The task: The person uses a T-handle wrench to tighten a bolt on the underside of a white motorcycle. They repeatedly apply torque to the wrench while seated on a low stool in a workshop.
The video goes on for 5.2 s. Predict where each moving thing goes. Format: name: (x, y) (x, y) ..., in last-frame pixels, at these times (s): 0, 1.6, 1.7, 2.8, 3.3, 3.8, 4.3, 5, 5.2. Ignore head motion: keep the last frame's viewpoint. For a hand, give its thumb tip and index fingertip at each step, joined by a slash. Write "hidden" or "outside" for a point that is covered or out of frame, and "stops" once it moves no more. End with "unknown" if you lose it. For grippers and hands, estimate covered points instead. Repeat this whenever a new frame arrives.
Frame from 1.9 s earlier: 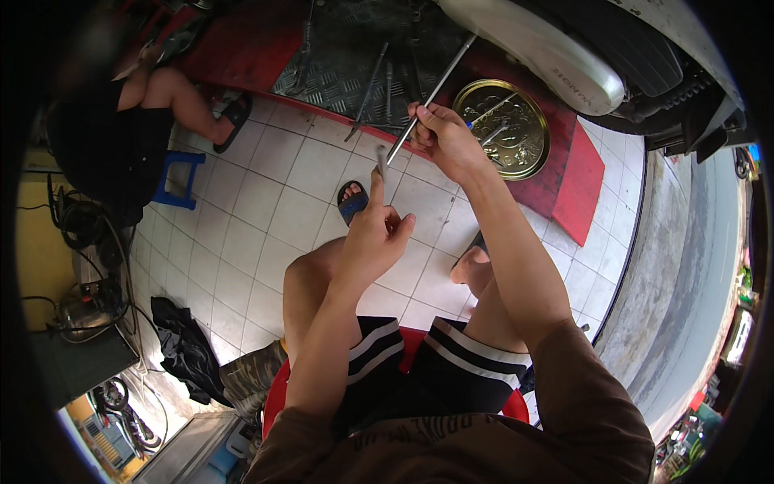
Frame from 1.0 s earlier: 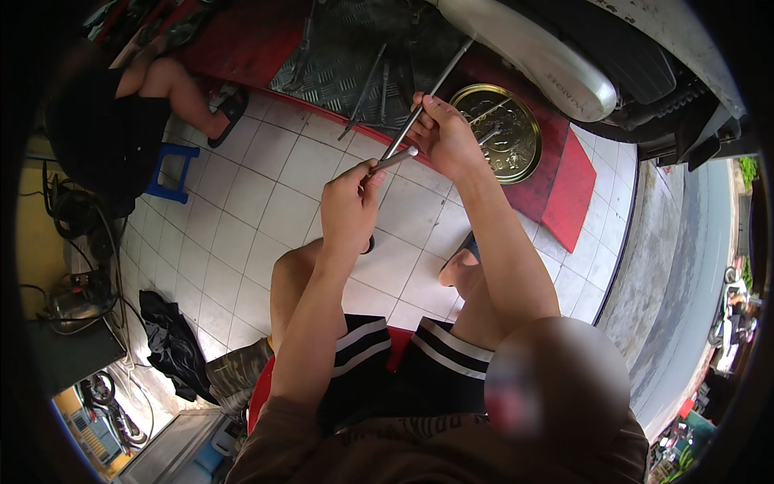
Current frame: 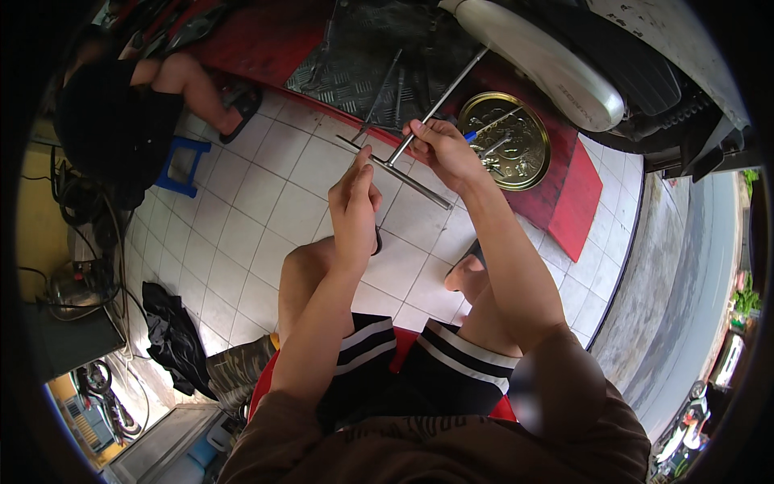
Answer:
steel T-handle wrench: (432, 113) (472, 126) (471, 126) (474, 222) (505, 204) (510, 162) (512, 151) stops
left hand: (367, 167)/(377, 155) (450, 195)/(448, 199) (448, 193)/(445, 198) (460, 244)/(433, 271) (486, 238)/(458, 270) (498, 228)/(479, 229) (498, 214)/(478, 219) (485, 182)/(489, 216) (482, 197)/(489, 221)
right hand: (414, 118)/(405, 135) (496, 61)/(491, 53) (496, 61)/(492, 55) (503, 162)/(502, 162) (537, 153)/(523, 149) (520, 122)/(512, 114) (523, 115)/(518, 105) (499, 132)/(489, 143) (493, 133)/(485, 147)

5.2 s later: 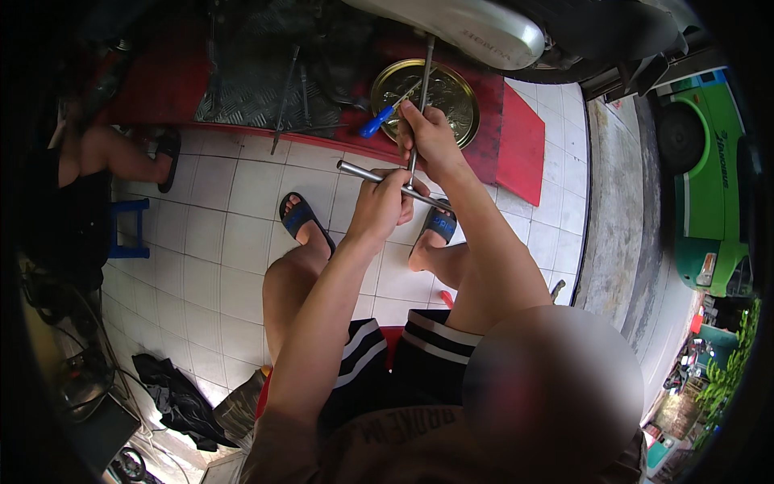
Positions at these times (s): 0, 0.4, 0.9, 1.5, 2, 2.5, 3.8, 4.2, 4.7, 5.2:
steel T-handle wrench: (420, 115) (424, 113) (418, 110) (409, 109) (397, 117) (400, 119) (414, 105) (400, 110) (409, 109) (409, 115)
left hand: (405, 172)/(421, 195) (406, 166)/(418, 192) (379, 141)/(396, 166) (369, 151)/(394, 159) (366, 193)/(374, 188) (400, 220)/(392, 192) (408, 176)/(412, 204) (422, 225)/(412, 171) (434, 232)/(423, 182) (428, 235)/(412, 177)
right hand: (401, 101)/(396, 119) (411, 113)/(398, 134) (409, 189)/(422, 205) (421, 147)/(392, 157) (385, 148)/(388, 163) (386, 138)/(388, 149) (395, 163)/(394, 170) (381, 149)/(381, 162) (389, 134)/(385, 145) (394, 121)/(390, 138)

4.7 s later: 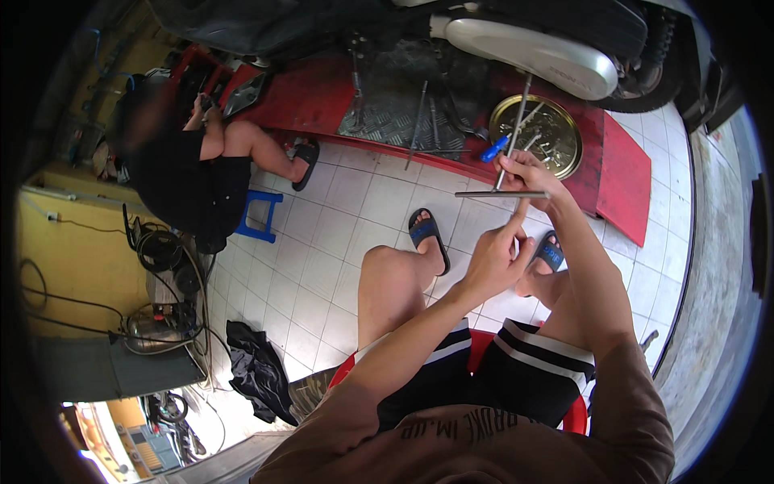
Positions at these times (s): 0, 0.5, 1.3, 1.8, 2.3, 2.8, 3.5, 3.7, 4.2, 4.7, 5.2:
left hand: (530, 241)/(524, 196) (525, 243)/(515, 191) (483, 199)/(475, 177) (489, 206)/(476, 182) (483, 216)/(467, 182) (513, 238)/(510, 200) (506, 212)/(496, 212) (502, 202)/(496, 197) (495, 193)/(492, 197) (505, 197)/(524, 213) (504, 201)/(524, 215)
right hand: (500, 157)/(497, 166) (504, 147)/(501, 160) (503, 147)/(499, 157) (490, 166)/(485, 177) (493, 153)/(489, 167) (504, 141)/(501, 155) (505, 129)/(502, 141) (508, 131)/(505, 143) (515, 116)/(504, 127) (535, 92)/(540, 77) (534, 89)/(540, 77)

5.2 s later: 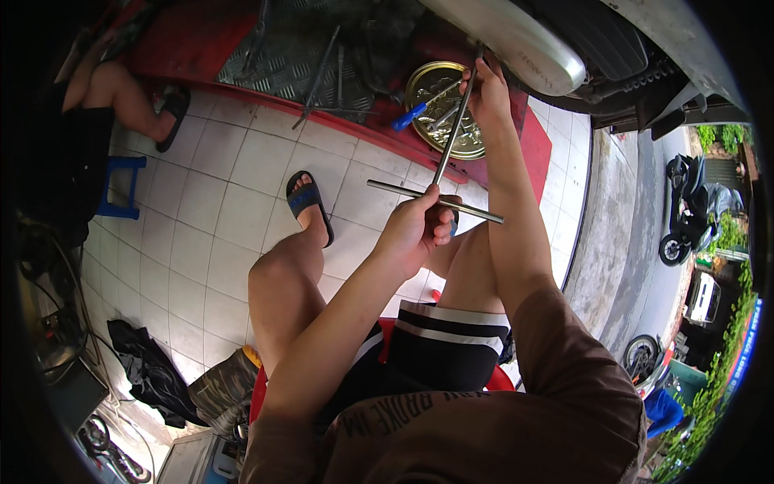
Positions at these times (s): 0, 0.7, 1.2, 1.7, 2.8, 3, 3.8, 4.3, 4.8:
steel T-handle wrench: (458, 121) (440, 187) (425, 193) (451, 189) (450, 198) (453, 203) (452, 206) (455, 210) (448, 204)
left hand: (434, 184)/(457, 201) (441, 237)/(460, 242) (423, 223)/(434, 232) (423, 201)/(426, 213) (471, 247)/(481, 258) (471, 251)/(474, 259) (474, 248)/(482, 260) (478, 243)/(484, 256) (468, 241)/(479, 255)
right hand: (477, 61)/(483, 49) (443, 109)/(442, 108) (442, 141)/(448, 139) (409, 18)/(417, 17) (456, 123)/(456, 129) (448, 132)/(453, 130) (444, 108)/(461, 110) (374, 114)/(377, 120) (381, 110)/(393, 113)

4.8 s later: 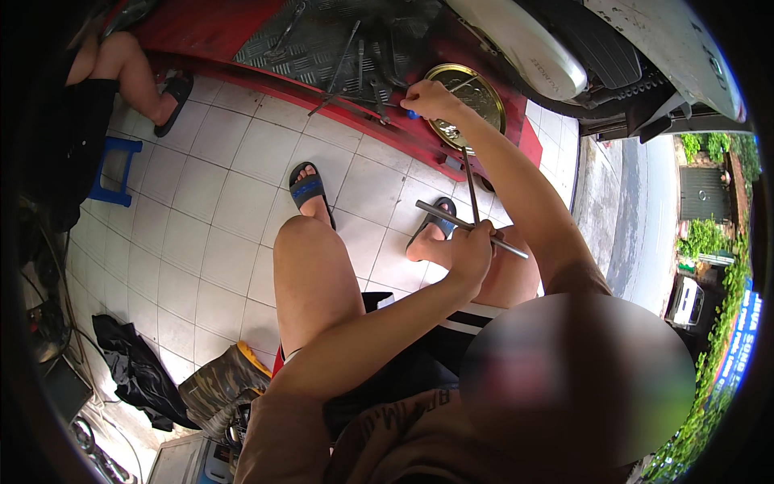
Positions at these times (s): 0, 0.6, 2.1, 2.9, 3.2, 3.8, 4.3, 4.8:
steel T-handle wrench: (472, 190) (523, 174) (520, 151) (522, 149) (530, 150) (530, 147) stops
left hand: (489, 225)/(499, 238) (505, 231)/(491, 234) (510, 200)/(489, 207) (513, 210)/(508, 218) (520, 189)/(523, 208) (508, 222)/(524, 185) (497, 214)/(493, 168) (500, 214)/(493, 169)
right hand: (403, 103)/(411, 107) (524, 151)/(511, 152) (521, 140)/(512, 125) (512, 139)/(504, 144) (527, 168)/(515, 167) (508, 167)/(499, 168) (524, 150)/(513, 156) (528, 142)/(517, 148)

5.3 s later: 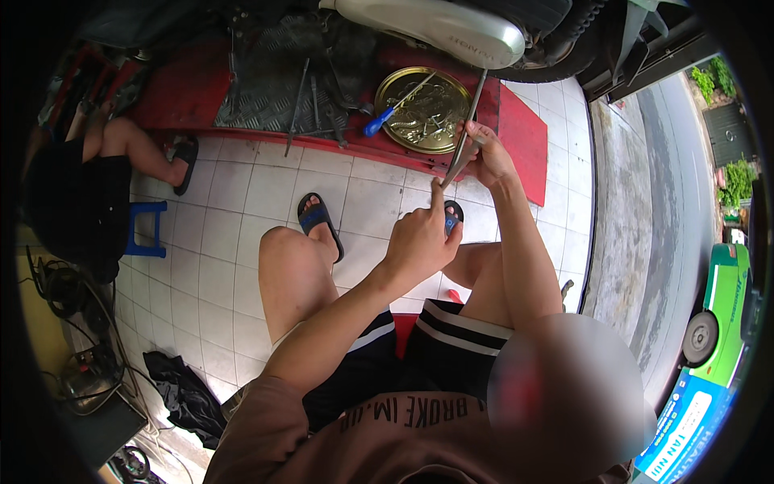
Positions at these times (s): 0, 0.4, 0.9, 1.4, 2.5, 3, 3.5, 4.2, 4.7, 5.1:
left hand: (455, 227)/(441, 176) (453, 224)/(438, 178) (438, 183)/(422, 171) (469, 203)/(455, 160) (458, 214)/(439, 166) (456, 211)/(451, 175) (461, 217)/(453, 175) (463, 213)/(463, 158) (458, 214)/(445, 154) (454, 207)/(444, 149)
right hand: (469, 121)/(461, 131) (472, 119)/(463, 127) (480, 115)/(469, 123) (465, 139)/(454, 148) (468, 120)/(459, 127) (478, 114)/(468, 121) stops

